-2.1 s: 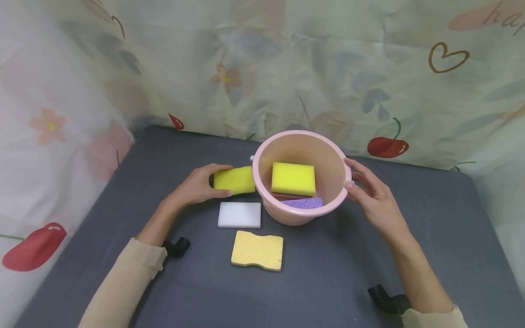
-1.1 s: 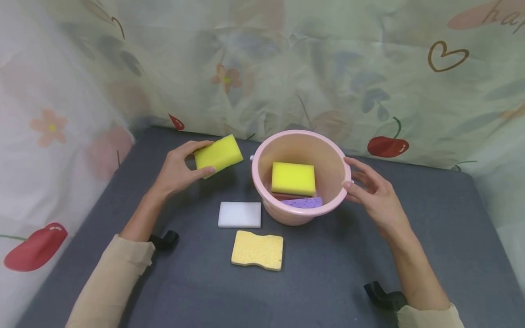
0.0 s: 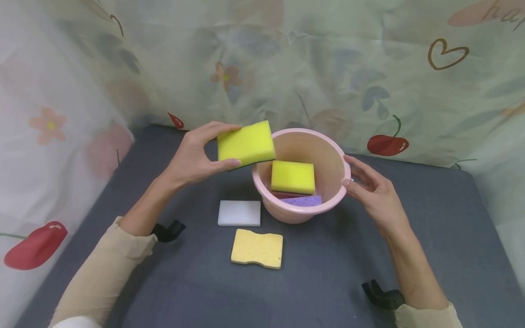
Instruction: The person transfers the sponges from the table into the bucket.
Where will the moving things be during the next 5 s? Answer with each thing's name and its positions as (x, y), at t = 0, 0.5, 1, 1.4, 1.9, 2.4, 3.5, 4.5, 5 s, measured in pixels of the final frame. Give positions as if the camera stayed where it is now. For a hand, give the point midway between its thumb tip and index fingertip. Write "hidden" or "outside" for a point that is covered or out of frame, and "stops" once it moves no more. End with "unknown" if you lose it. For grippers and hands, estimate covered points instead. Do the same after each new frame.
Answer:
bright yellow rectangular sponge: (246, 145) (267, 149) (288, 152) (299, 161) (303, 168) (305, 169) (294, 182) stops
left hand: (242, 147) (261, 153) (281, 156) (294, 162) (300, 168) (300, 171) (273, 168) (240, 190) (238, 208)

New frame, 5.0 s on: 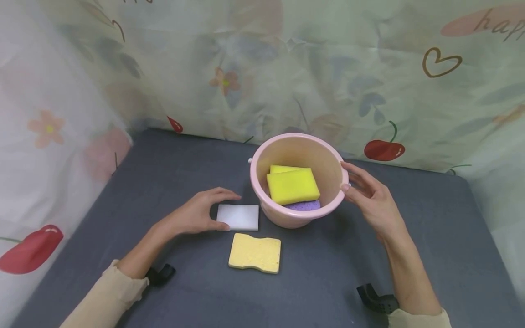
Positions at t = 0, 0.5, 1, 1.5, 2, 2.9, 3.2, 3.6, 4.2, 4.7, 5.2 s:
white rectangular sponge: (237, 217) (237, 217) (237, 210) (226, 189) (218, 165) (241, 144) (254, 144) (267, 142) (290, 146) (292, 149) (291, 151)
left hand: (237, 212) (238, 218) (237, 210) (226, 190) (218, 171) (239, 150) (251, 152) (264, 148) (287, 150) stops

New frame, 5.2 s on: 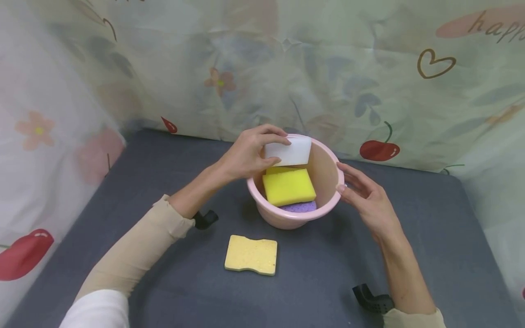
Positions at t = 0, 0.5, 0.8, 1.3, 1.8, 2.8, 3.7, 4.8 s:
white rectangular sponge: (287, 152) (287, 163) stops
pale yellow contoured sponge: (251, 255) (251, 255) (251, 255) (251, 255) (251, 255) (251, 255) (251, 256) (260, 263)
left hand: (285, 154) (281, 151) (273, 151) (256, 159) (244, 176) (241, 239) (246, 258) (253, 262)

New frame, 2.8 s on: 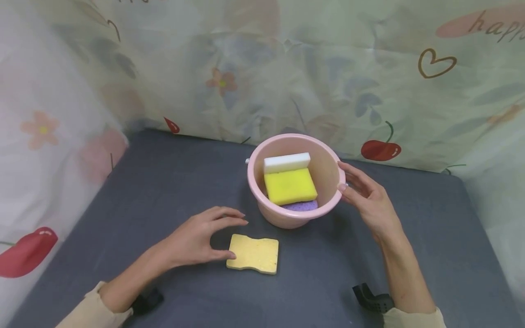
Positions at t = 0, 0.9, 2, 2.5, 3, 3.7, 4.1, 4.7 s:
pale yellow contoured sponge: (253, 253) (253, 254) (261, 261) (270, 257) (278, 242) (283, 202) (287, 187) (294, 176)
left hand: (242, 238) (247, 257) (254, 261) (257, 265) (260, 252) (266, 212) (273, 191) (284, 177)

